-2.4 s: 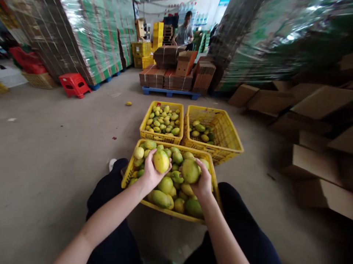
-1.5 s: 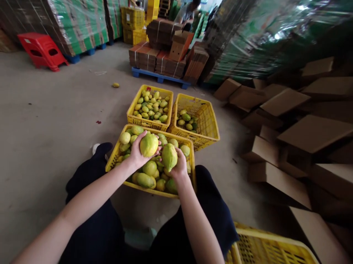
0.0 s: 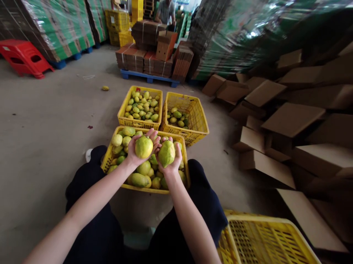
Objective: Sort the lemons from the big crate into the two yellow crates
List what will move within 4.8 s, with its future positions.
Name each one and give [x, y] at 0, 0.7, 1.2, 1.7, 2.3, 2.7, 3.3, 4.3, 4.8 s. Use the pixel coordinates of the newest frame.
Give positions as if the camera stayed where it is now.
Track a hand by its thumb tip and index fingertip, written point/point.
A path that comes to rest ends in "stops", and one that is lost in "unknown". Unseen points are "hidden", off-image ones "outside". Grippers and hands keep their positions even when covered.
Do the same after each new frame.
round yellow-green lemon: [143, 147] [143, 153] [176, 145] [162, 151] [163, 154] [164, 154] [172, 150] [171, 164] [169, 146]
oblong green lemon: [167, 153] [156, 150] [149, 148] [147, 148] [148, 150] [145, 146] [138, 137] [143, 155] [144, 145]
left hand: [142, 136]/[149, 127] [147, 138]/[154, 137] [149, 138]/[154, 135] [146, 134]/[150, 143] [148, 137]/[152, 146] [143, 135]/[148, 132] [136, 128]/[143, 120] [146, 141]/[153, 144] [143, 137]/[149, 130]
right hand: [175, 140]/[169, 138] [132, 158]/[146, 141] [167, 144]/[175, 138] [172, 146]/[160, 146] [172, 150]/[162, 148] [169, 144]/[163, 146] [178, 142]/[171, 138] [180, 151]/[168, 155] [178, 140]/[173, 136]

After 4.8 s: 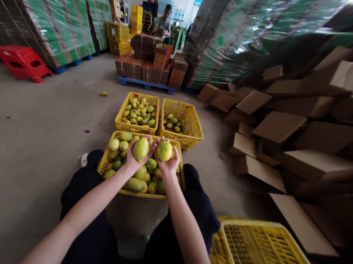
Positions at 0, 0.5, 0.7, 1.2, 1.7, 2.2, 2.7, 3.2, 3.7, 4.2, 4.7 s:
round yellow-green lemon: [164, 150] [163, 152] [163, 152] [160, 152] [148, 130] hidden hidden hidden hidden hidden hidden
oblong green lemon: [141, 149] [142, 148] [142, 148] [137, 148] [126, 152] [126, 155] [150, 146] hidden hidden hidden hidden
large pale yellow lemon: [114, 144] [114, 144] [114, 144] [114, 144] [114, 144] [114, 144] [114, 144] [114, 144] [114, 146] [157, 161] [175, 150]
left hand: [140, 141]/[146, 135] [140, 141]/[146, 136] [140, 141]/[146, 136] [135, 140]/[140, 134] [124, 146]/[125, 145] [124, 147]/[131, 145] [147, 136]/[149, 140] [126, 142]/[125, 141] [116, 155]/[120, 144] [139, 138]/[142, 133] [145, 154]/[143, 152]
right hand: [173, 145]/[168, 140] [172, 146]/[166, 140] [172, 146]/[166, 140] [165, 145]/[162, 140] [156, 118]/[152, 120] [165, 147]/[162, 143] [181, 150]/[182, 148] [183, 152]/[185, 150] [173, 149]/[175, 147] [158, 147]/[151, 149] [180, 142]/[175, 142]

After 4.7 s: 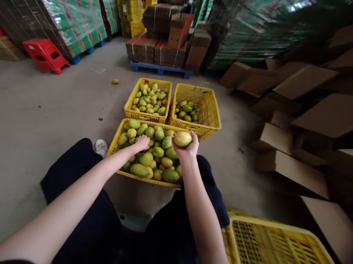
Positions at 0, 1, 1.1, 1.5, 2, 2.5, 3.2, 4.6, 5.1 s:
large pale yellow lemon: [183, 139] [171, 139] [171, 139] [172, 138] [161, 134] [162, 134] [163, 135] hidden [159, 134]
small yellow lemon: hidden hidden hidden [149, 143] [144, 123] [143, 131] [148, 129] stops
left hand: [153, 142]/[150, 139] [143, 144]/[145, 141] [148, 144]/[147, 140] [150, 147]/[147, 144] [143, 133]/[142, 120] [147, 138]/[145, 124] [151, 137]/[152, 121] [146, 137]/[147, 122] [149, 136]/[148, 125]
right hand: [189, 131]/[184, 130] [176, 130]/[174, 132] [175, 130]/[174, 133] [177, 129]/[177, 131] [153, 138]/[166, 127] [157, 137]/[163, 125] [158, 135]/[166, 132] unknown

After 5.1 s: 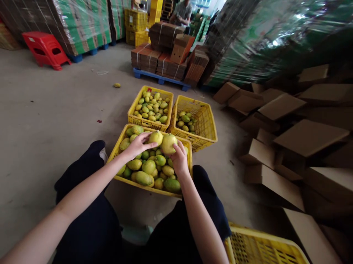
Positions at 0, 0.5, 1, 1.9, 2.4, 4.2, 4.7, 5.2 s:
small yellow lemon: [156, 139] [156, 141] [158, 139] [152, 142] [143, 138] [151, 139] [158, 131] [157, 136]
left hand: [159, 146]/[156, 135] [156, 134]/[156, 143] [160, 146]/[157, 133] [154, 136]/[157, 135] [143, 128]/[147, 132] [153, 148]/[153, 133] [153, 132]/[154, 128] [161, 143]/[159, 137]
right hand: [173, 143]/[172, 139] [172, 144]/[165, 146] [167, 145]/[177, 140] [166, 147]/[174, 141] [174, 144]/[165, 141] [159, 149]/[171, 137] [176, 144]/[177, 140] [167, 142]/[166, 143]

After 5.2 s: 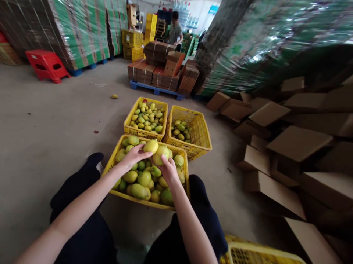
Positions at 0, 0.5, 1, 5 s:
large pale yellow lemon: [161, 155] [160, 157] [168, 160] hidden
small yellow lemon: [151, 147] [146, 152] [136, 149] hidden
left hand: [155, 154]/[153, 148] [144, 153]/[148, 145] [136, 141]/[142, 140] [136, 144]/[143, 140]
right hand: [161, 154]/[160, 153] [164, 154]/[160, 152] [177, 153]/[170, 150] [157, 179]/[152, 167]

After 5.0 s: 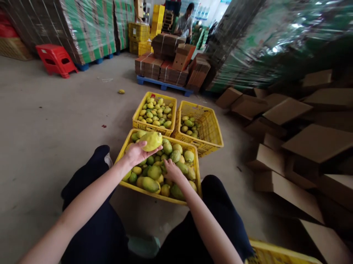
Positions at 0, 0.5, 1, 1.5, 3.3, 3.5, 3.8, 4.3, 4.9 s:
bumpy yellow lemon: [151, 141] [145, 134] [164, 144] [166, 150] [163, 158] [170, 158] [175, 153] [171, 155] [181, 153]
smooth yellow-green lemon: hidden hidden [195, 153] [182, 159] hidden [159, 149] stops
left hand: [149, 137]/[155, 134] [140, 128]/[150, 129] [160, 137]/[170, 134] [167, 138]/[167, 140] unknown
right hand: [167, 174]/[162, 162] [163, 162]/[163, 154] [207, 148]/[196, 147] [190, 149]/[184, 149] [152, 164]/[161, 150] [160, 163]/[167, 148] [167, 157]/[174, 145] [163, 160]/[170, 147] [188, 146]/[178, 144]

